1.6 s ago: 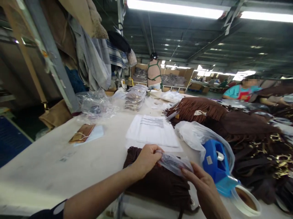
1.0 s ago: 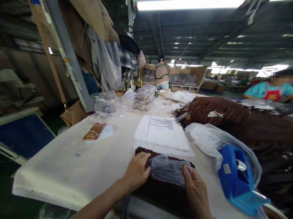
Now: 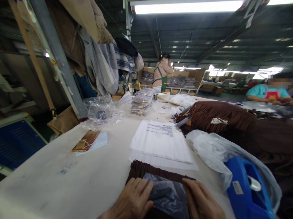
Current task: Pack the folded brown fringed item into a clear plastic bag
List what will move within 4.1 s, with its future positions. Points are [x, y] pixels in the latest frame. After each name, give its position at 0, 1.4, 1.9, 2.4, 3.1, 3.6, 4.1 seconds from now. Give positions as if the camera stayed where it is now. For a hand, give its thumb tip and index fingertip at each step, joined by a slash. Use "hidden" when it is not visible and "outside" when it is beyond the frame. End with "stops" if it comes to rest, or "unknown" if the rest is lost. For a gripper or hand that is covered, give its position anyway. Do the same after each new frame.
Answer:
brown fringed pouch: [161, 195] hidden hidden hidden [146, 165] stops
left hand: [150, 196]/[152, 181] [149, 153]/[150, 146] [149, 153]/[150, 148] [150, 152]/[150, 145] [155, 147]/[153, 144] [138, 136]/[141, 138] [133, 137]/[135, 140]

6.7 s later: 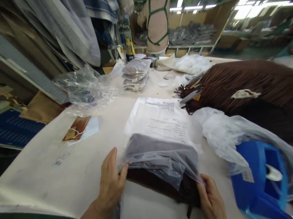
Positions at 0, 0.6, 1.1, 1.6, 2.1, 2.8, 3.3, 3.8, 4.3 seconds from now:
brown fringed pouch: [161, 167] [162, 166] [161, 166] [159, 165] [164, 159] [164, 168] [165, 154] [158, 133] [152, 134]
clear plastic bag with printed text: [161, 143] [162, 147] [159, 152] [155, 159] [155, 159] [158, 161] [160, 151] [155, 145] [151, 141]
left hand: [126, 165]/[123, 152] [186, 187]/[184, 164] unknown
right hand: [198, 181]/[196, 179] [201, 188]/[193, 181] unknown

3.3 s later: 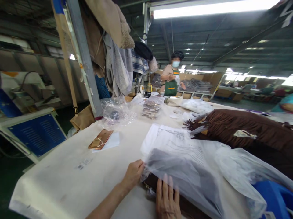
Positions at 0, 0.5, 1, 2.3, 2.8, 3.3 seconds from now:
brown fringed pouch: [179, 181] [171, 158] [166, 157] [163, 156] [172, 162] [172, 160]
clear plastic bag with printed text: [181, 165] [174, 162] [169, 159] [169, 162] [173, 166] [168, 165]
right hand: [162, 194]/[159, 179] [158, 165]/[155, 158] [202, 181]/[203, 173] unknown

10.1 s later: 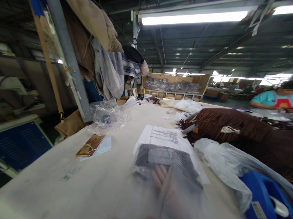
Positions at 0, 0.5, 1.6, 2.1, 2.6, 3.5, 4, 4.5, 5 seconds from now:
brown fringed pouch: [166, 170] [163, 171] [165, 178] [166, 180] [166, 180] [165, 177] [164, 189] stops
small translucent plastic packet: [160, 157] [162, 157] [162, 165] [161, 167] [161, 167] [162, 162] [159, 170] [164, 171] [165, 167]
clear plastic bag with printed text: [165, 179] [164, 184] [166, 198] [163, 208] [167, 183] [164, 179] [164, 192] [162, 191] [160, 188]
left hand: [170, 183]/[171, 173] outside/[143, 194] outside/[139, 208] [105, 197]/[123, 193] [126, 177]/[125, 189] [131, 164]/[126, 171] [125, 176]/[123, 183] [161, 192]/[168, 176] [165, 192]/[172, 178]

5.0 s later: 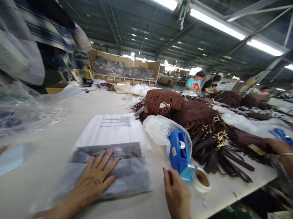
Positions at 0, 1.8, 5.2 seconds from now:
brown fringed pouch: [110, 170] [97, 177] [97, 177]
clear plastic bag with printed text: [105, 173] [88, 184] [88, 184]
left hand: [112, 174]/[118, 159] [113, 176]/[119, 158] [75, 177]/[83, 163]
right hand: [164, 170]/[166, 173] [148, 183]/[155, 193] unknown

